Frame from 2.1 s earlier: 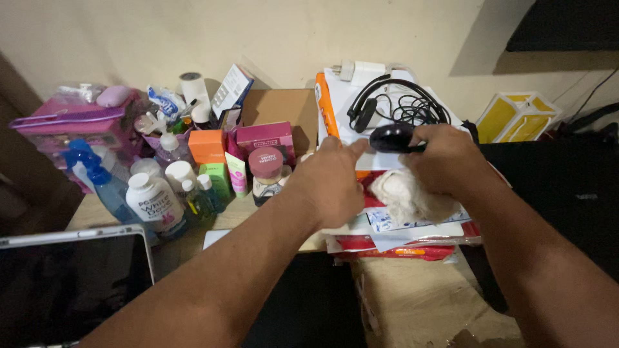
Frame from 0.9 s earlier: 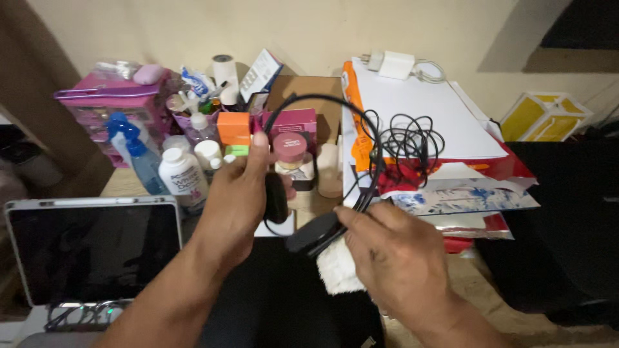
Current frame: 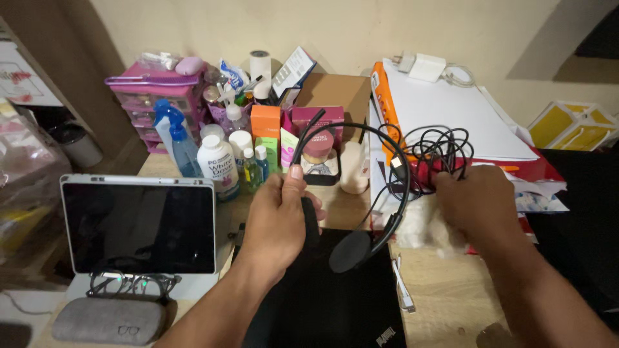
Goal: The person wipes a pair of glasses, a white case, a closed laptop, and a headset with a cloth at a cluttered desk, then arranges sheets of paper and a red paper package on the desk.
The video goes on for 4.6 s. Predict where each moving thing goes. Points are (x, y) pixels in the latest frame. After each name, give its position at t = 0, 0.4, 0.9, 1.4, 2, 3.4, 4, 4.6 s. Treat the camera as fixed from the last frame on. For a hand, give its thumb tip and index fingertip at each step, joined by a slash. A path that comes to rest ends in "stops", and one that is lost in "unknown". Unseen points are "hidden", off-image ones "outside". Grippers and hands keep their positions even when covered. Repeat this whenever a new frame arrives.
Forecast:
black wired headset: (356, 193) (324, 224) (302, 258) (273, 259) (274, 277) (278, 276) (288, 256) (305, 247)
white cloth: (426, 227) (366, 297) (332, 323) (329, 242) (276, 249) (291, 229) (313, 230) (329, 222)
left hand: (296, 167)/(309, 193) (250, 192)/(269, 214) (239, 221)/(259, 255) (258, 226)/(262, 238) (248, 228)/(250, 233) (248, 215)/(263, 225) (250, 210)/(266, 235) (270, 230)/(238, 212)
right hand: (436, 173)/(450, 206) (379, 224)/(391, 226) (334, 272)/(336, 286) (353, 211)/(373, 203) (278, 248)/(274, 222) (307, 272)/(287, 235) (318, 252)/(317, 209) (333, 242)/(336, 205)

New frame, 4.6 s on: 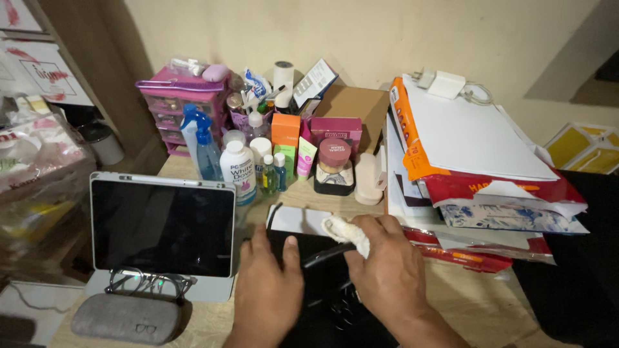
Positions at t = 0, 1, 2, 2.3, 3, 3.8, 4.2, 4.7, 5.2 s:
black wired headset: (324, 259) (345, 232) (350, 218) (355, 217) (353, 238) (346, 230) (353, 226) (361, 239) (367, 245)
white cloth: (348, 235) (374, 252) (364, 262) (371, 263) (367, 259) (368, 256) (373, 251) (387, 248) (391, 247)
left hand: (290, 239)/(258, 220) (340, 222)/(324, 258) (340, 205)/(333, 233) (339, 208)/(327, 239) (353, 225)/(336, 231) (341, 211)/(332, 224) (339, 220)/(333, 245) (351, 238)/(336, 252) (359, 235)/(339, 258)
right hand: (352, 255)/(356, 218) (368, 237)/(378, 215) (354, 238)/(367, 226) (356, 239)/(363, 230) (345, 240)/(365, 230) (352, 240)/(356, 236) (362, 234)/(362, 231) (366, 249)/(370, 232) (378, 245)/(376, 235)

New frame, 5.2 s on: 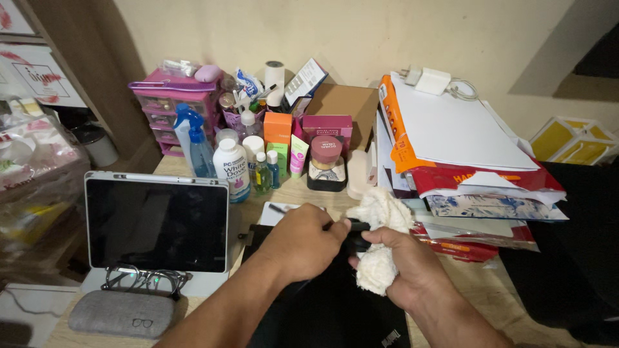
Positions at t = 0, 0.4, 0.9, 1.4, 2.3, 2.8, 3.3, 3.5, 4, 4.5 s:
black wired headset: (356, 235) (346, 237) (344, 237) (344, 235) (326, 251) (325, 212) (336, 217) (342, 221) (326, 236) (317, 211)
white cloth: (380, 237) (365, 227) (360, 215) (362, 213) (329, 212) (346, 241) (359, 245) (362, 240) (346, 241) (322, 285)
left hand: (348, 223)/(329, 247) (349, 216)/(330, 236) (336, 215)/(329, 233) (332, 215)/(326, 231) (321, 206)/(322, 223) (322, 222)/(332, 225) (338, 228)/(343, 225) (342, 237)/(347, 235) (328, 223)/(335, 218) (304, 198)/(312, 203)
right hand: (367, 235)/(366, 226) (362, 228)/(369, 213) (370, 240)/(370, 209) (365, 236)/(369, 206) (338, 246)/(338, 202) (351, 216)/(335, 215) (348, 220)/(341, 220) (351, 218)/(350, 216) (342, 230)/(340, 218) (311, 307)/(310, 266)

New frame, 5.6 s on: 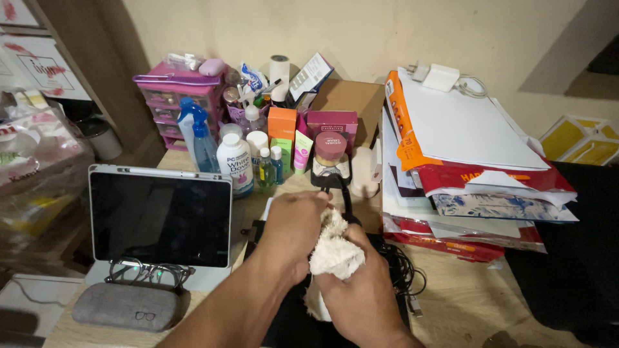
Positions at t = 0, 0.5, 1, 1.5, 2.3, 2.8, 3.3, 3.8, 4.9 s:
black wired headset: (336, 198) (307, 217) (322, 202) (303, 223) (298, 235) (303, 260) (302, 261) (306, 265) (306, 265)
white cloth: (334, 256) (328, 274) (333, 270) (424, 287) (465, 304) stops
left hand: (324, 199)/(333, 206) (303, 179)/(314, 180) (316, 190)/(326, 197) (287, 184)/(299, 198) (275, 188)/(288, 202) (282, 203)/(290, 220) (288, 213)/(289, 197) (285, 216)/(250, 198) (283, 246)/(266, 244)
right hand: (323, 270)/(325, 237) (323, 289)/(322, 246) (324, 281)/(325, 250) (416, 279)/(425, 272) (368, 294)/(369, 276) (365, 301)/(363, 278) (355, 309)/(360, 281) (351, 304)/(367, 275) (352, 310)/(361, 282)

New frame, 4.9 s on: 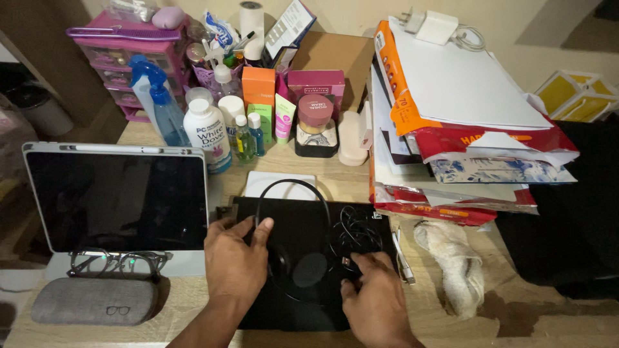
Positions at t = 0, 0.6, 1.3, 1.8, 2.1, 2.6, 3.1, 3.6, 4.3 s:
black wired headset: (295, 237) (308, 239) (304, 243) (344, 244) (344, 244) (344, 244) (344, 244) (344, 244) hidden
left hand: (269, 222)/(250, 220) (276, 221)/(268, 217) (272, 234)/(255, 238) (277, 232)/(232, 214) (297, 226)/(232, 171) (369, 217)/(288, 131) (458, 142)/(370, 58) (498, 101)/(433, 9) (483, 99)/(472, 69)
right hand: (344, 282)/(353, 252) (340, 287)/(323, 246) (337, 284)/(333, 231) (353, 246)/(363, 212) (376, 200)/(391, 178) (434, 166)/(461, 134) (530, 104)/(555, 75) (543, 64)/(575, 33) (490, 47)/(516, 16)

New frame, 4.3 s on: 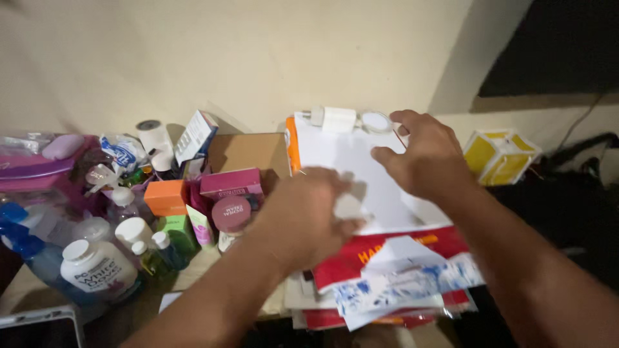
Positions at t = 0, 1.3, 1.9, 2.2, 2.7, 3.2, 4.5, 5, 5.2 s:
white charger with cable: (338, 120) (345, 125) (421, 157) (532, 189) (569, 216) (571, 216) (527, 188) stops
white paper sheets: (368, 179) (368, 179) (368, 179) (368, 179) (368, 179) (368, 179) (358, 171) (354, 128) (363, 91)
left hand: (364, 223)/(351, 186) (362, 234)/(338, 203) (355, 237)/(329, 206) (353, 237)/(327, 206) (353, 240)/(325, 209) (355, 239)/(326, 206) (335, 195)/(305, 183) (315, 159)/(313, 158) (311, 124)/(316, 108)
right hand: (375, 152)/(394, 117) (348, 142)/(355, 124) (418, 174)/(438, 157) (539, 208)/(550, 202) (567, 234)/(572, 237) (565, 231)/(568, 246) (390, 178)/(426, 165) (401, 134)/(402, 135) (405, 116)/(405, 101)

